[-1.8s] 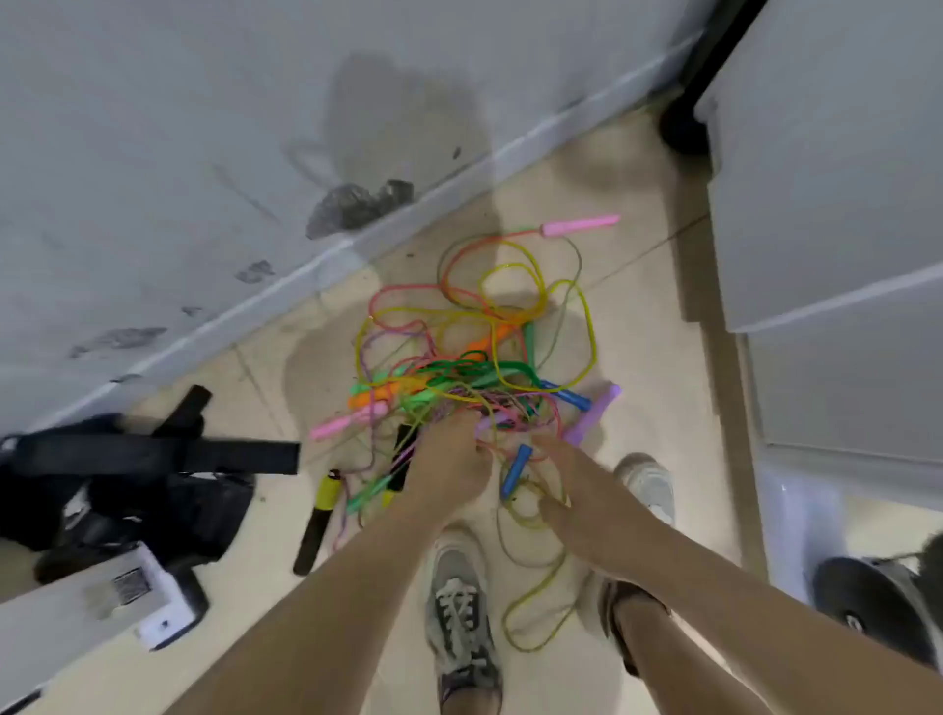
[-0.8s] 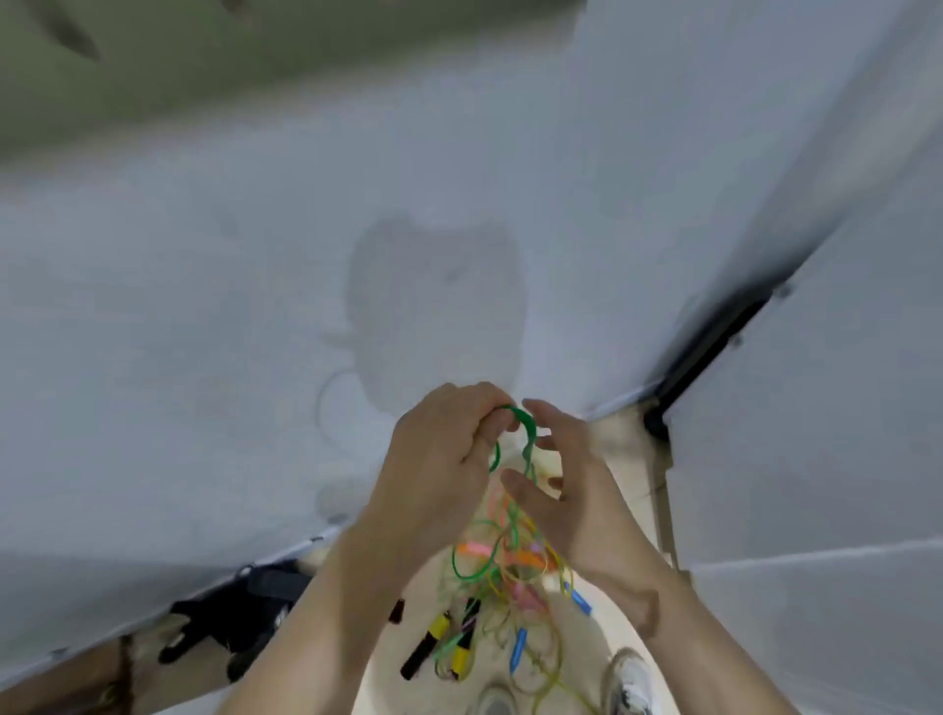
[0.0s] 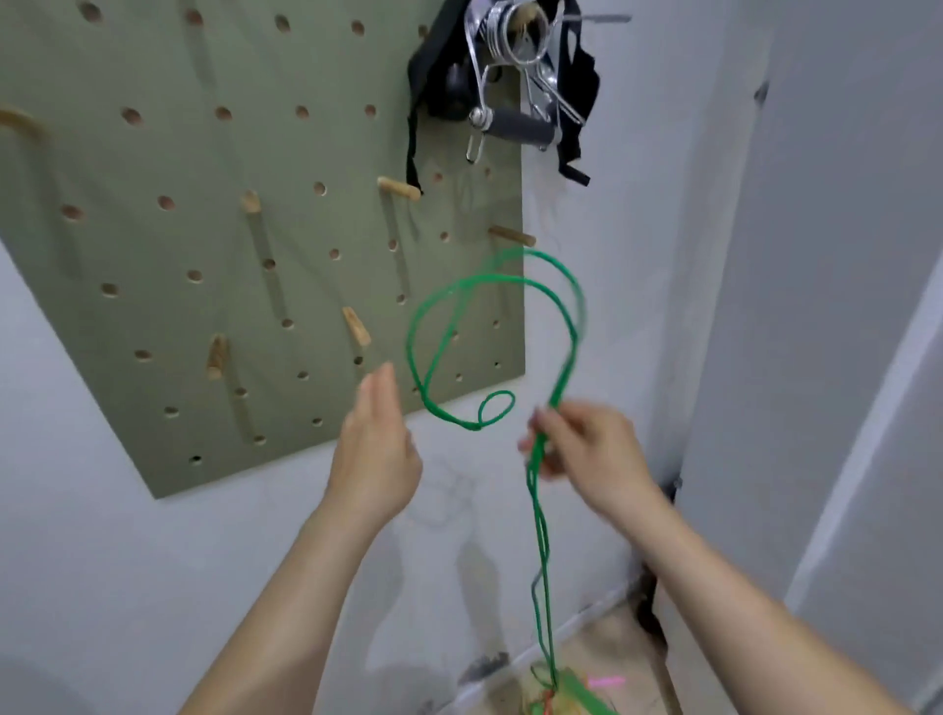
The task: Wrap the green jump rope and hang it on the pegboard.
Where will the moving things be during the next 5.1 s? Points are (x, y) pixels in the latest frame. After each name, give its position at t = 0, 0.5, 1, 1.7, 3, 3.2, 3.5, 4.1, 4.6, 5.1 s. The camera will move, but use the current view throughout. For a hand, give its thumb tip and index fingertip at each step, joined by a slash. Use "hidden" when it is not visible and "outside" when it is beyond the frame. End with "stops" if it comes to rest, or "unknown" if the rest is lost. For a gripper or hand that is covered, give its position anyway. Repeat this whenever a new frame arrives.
green jump rope with light green handles: (542, 398) (458, 428) (445, 579) (560, 566) (553, 510) (569, 490) (567, 487) (546, 552) (525, 532) (525, 467)
left hand: (396, 424)/(398, 368) (406, 515)/(424, 555) (330, 363)/(369, 381) (562, 518)/(579, 540) (491, 436)/(479, 498) (521, 442)/(544, 471) (519, 539)/(536, 495) (556, 559)/(538, 545) (501, 525)/(508, 511) (508, 528)/(506, 481)
right hand: (537, 413)/(533, 443) (566, 283)/(539, 302) (453, 564)/(448, 614) (527, 417)/(515, 406) (548, 533)/(537, 541) (568, 508)/(551, 515) (546, 513)/(561, 518) (558, 575)/(561, 556) (528, 555)/(573, 542) (517, 485)/(556, 500)

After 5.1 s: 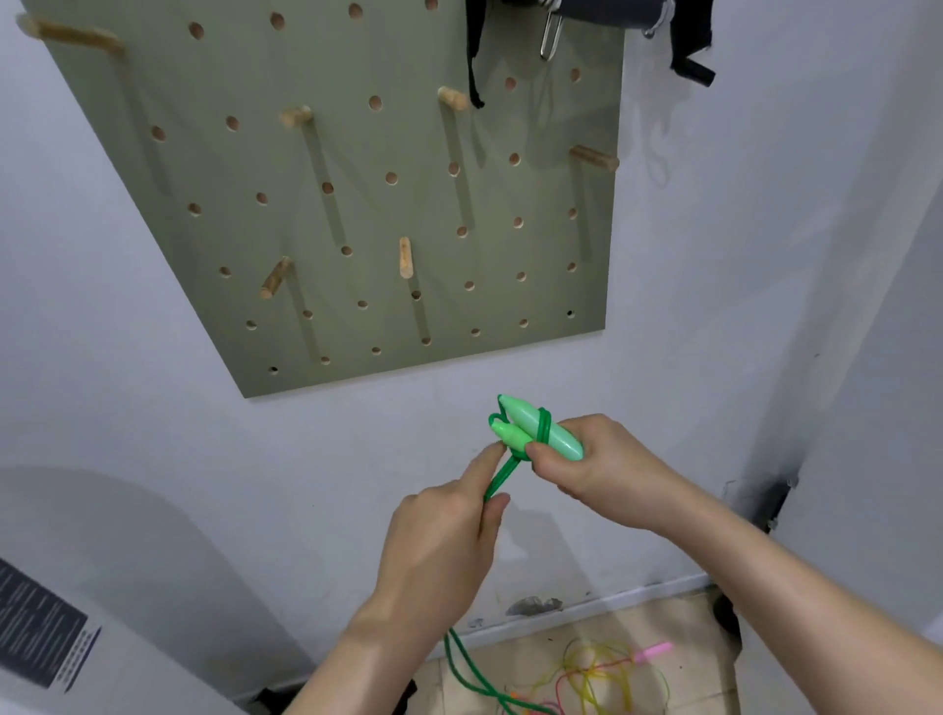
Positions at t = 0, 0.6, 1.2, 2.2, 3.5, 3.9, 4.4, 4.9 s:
green jump rope with light green handles: (533, 432) (544, 478) (550, 497) (567, 413) (552, 491) (526, 413) (529, 458) (534, 528)
left hand: (505, 493)/(510, 443) (479, 490)/(486, 481) (525, 477)/(527, 474) (532, 468)/(539, 473) (561, 459)/(550, 451) (531, 458)/(562, 466) (497, 561)/(504, 528) (551, 476)/(542, 491)
right hand: (523, 449)/(567, 476) (537, 495)/(589, 489) (537, 432)/(617, 465) (604, 410)/(600, 431) (546, 381)/(570, 432) (582, 362)/(571, 406) (551, 381)/(574, 414) (534, 406)/(557, 465)

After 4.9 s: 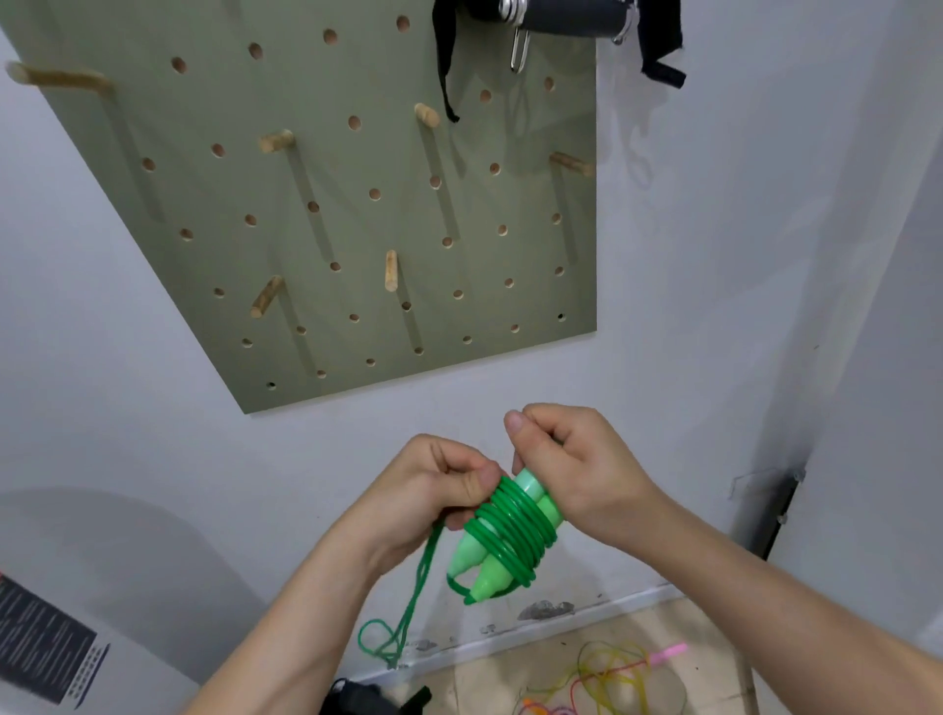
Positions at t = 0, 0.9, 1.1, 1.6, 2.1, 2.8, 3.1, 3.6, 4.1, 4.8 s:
green jump rope with light green handles: (510, 534) (508, 507) (537, 549) (506, 545) (503, 443) (487, 471) (478, 458) (476, 509) (507, 527) (492, 478)
left hand: (524, 482)/(517, 497) (482, 664)/(517, 617) (518, 588)/(498, 566) (505, 484)/(509, 500) (531, 496)/(551, 519) (457, 498)/(477, 512) (451, 477)/(470, 494) (496, 461)/(448, 473) (500, 463)/(495, 474) (497, 592)/(495, 565)
right hand: (507, 414)/(533, 471) (536, 430)/(549, 459) (548, 477)/(558, 488) (519, 432)/(529, 489) (556, 376)/(553, 416) (496, 411)/(518, 437) (482, 435)/(484, 423) (496, 434)/(472, 419) (508, 451)/(483, 452) (502, 456)/(512, 446)

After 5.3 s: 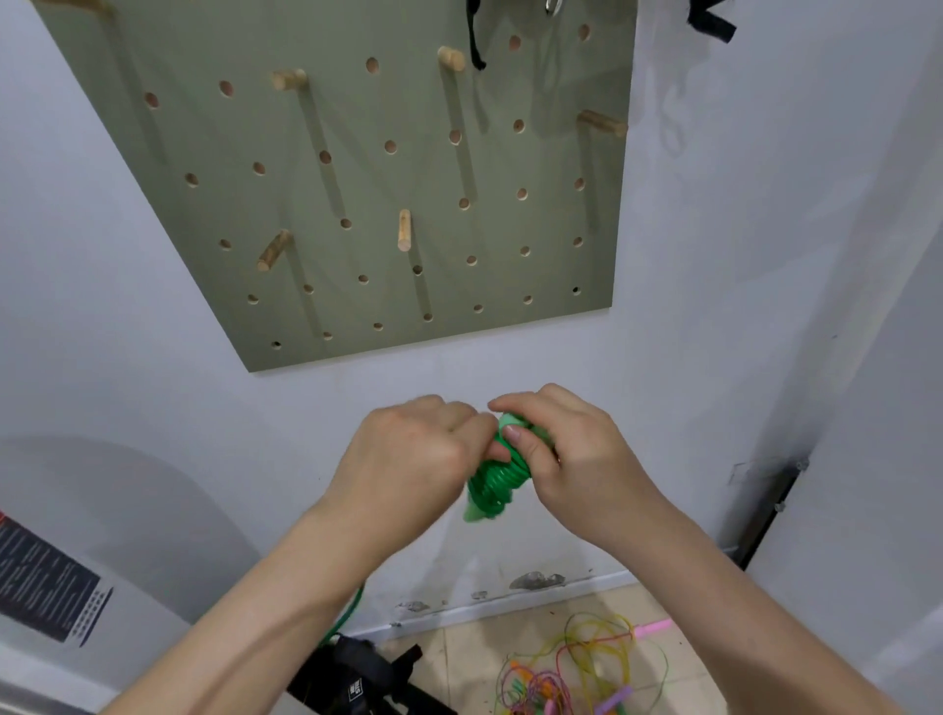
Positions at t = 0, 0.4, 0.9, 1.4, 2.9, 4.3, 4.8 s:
green jump rope with light green handles: (500, 472) (504, 471) (491, 420) (498, 487) (468, 457) (526, 459) (530, 437)
left hand: (494, 432)/(476, 442) (499, 410)/(509, 407) (516, 482)/(526, 459) (470, 494)/(448, 490) (455, 505)/(449, 514) (373, 431)/(374, 424) (427, 495)/(441, 474)
right hand: (511, 421)/(489, 405) (519, 403)/(497, 401) (522, 408)/(528, 402) (495, 463)/(507, 451) (509, 435)/(495, 419) (480, 471)/(480, 454) (504, 457)/(516, 457)

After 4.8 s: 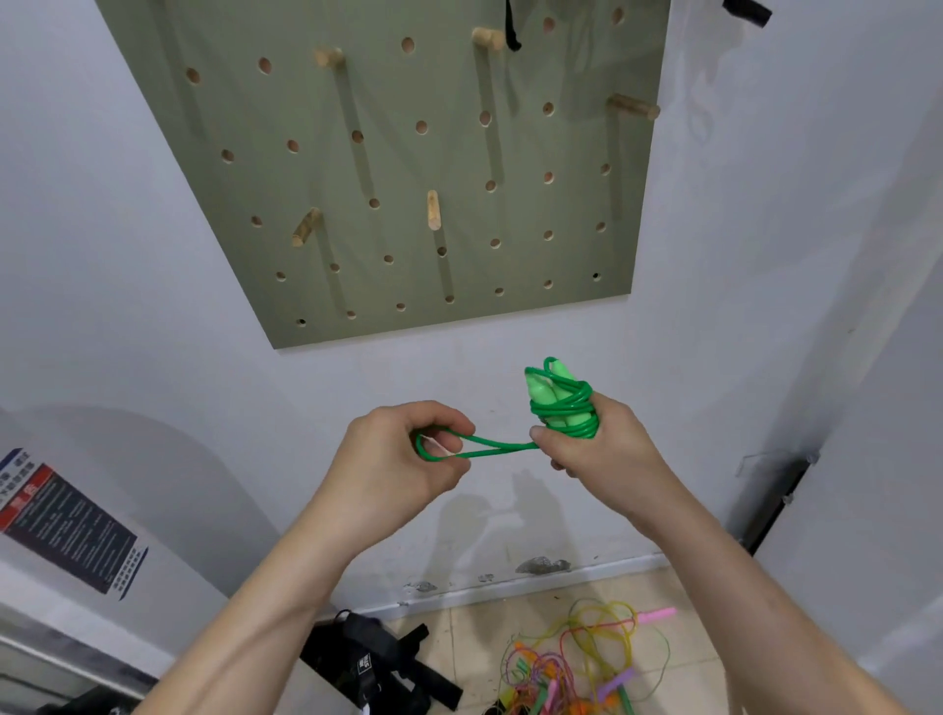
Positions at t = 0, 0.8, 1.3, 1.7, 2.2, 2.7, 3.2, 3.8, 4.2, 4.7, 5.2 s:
green jump rope with light green handles: (561, 407) (556, 419) (544, 426) (522, 420) (507, 424) (526, 440) (503, 435) (343, 436) (341, 426) (338, 305) (361, 154)
left hand: (462, 460)/(476, 439) (564, 477)/(555, 369) (489, 394)/(500, 421) (518, 411)/(477, 439) (492, 402)/(451, 447) (492, 421)/(509, 458) (464, 375)/(464, 407) (347, 334)/(350, 342) (293, 305)/(293, 320) (273, 164)/(260, 196) (306, 33)/(303, 19)
right hand: (533, 428)/(546, 427) (516, 424)/(508, 431) (530, 395)/(528, 392) (525, 390)/(513, 385) (506, 411)/(489, 395) (516, 439)/(508, 417) (483, 431)/(479, 414) (305, 426)/(348, 390) (284, 346)/(277, 350) (268, 218)/(268, 240) (328, 72)/(314, 79)

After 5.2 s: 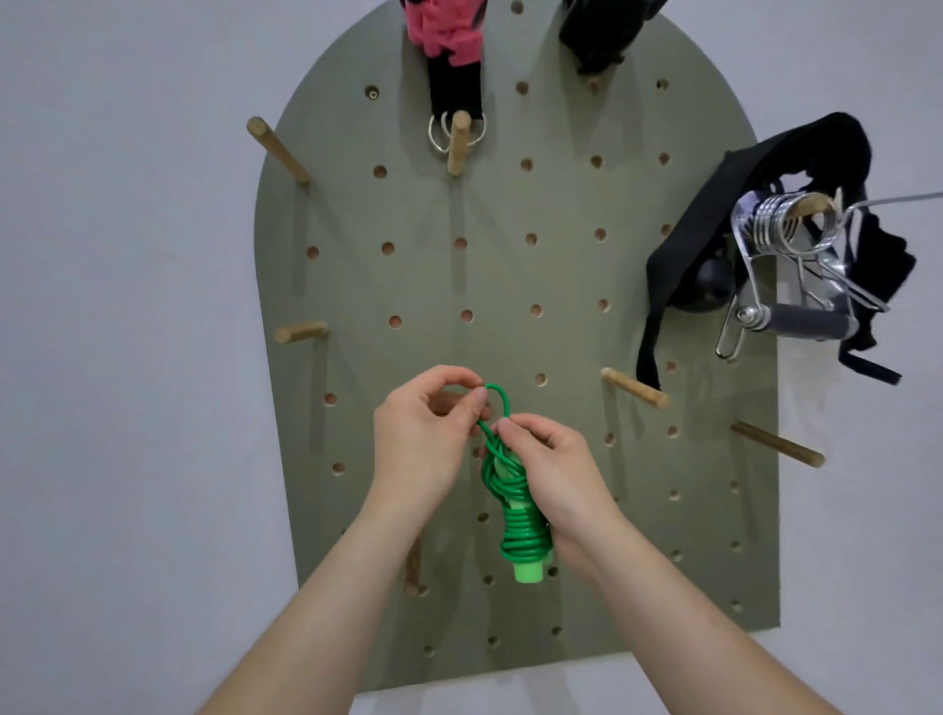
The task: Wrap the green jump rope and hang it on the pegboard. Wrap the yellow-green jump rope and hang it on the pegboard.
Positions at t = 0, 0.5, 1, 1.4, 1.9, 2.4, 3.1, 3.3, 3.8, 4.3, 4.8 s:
green jump rope with light green handles: (517, 504) (493, 495) (479, 472) (486, 465) stops
left hand: (480, 394)/(485, 387) (470, 387)/(476, 386) (461, 423)/(470, 385) (449, 478)/(480, 476) outside outside outside outside outside outside outside
right hand: (494, 424)/(479, 431) (483, 426)/(474, 435) (478, 406)/(490, 426) (554, 491)/(548, 507) outside outside outside outside outside outside outside

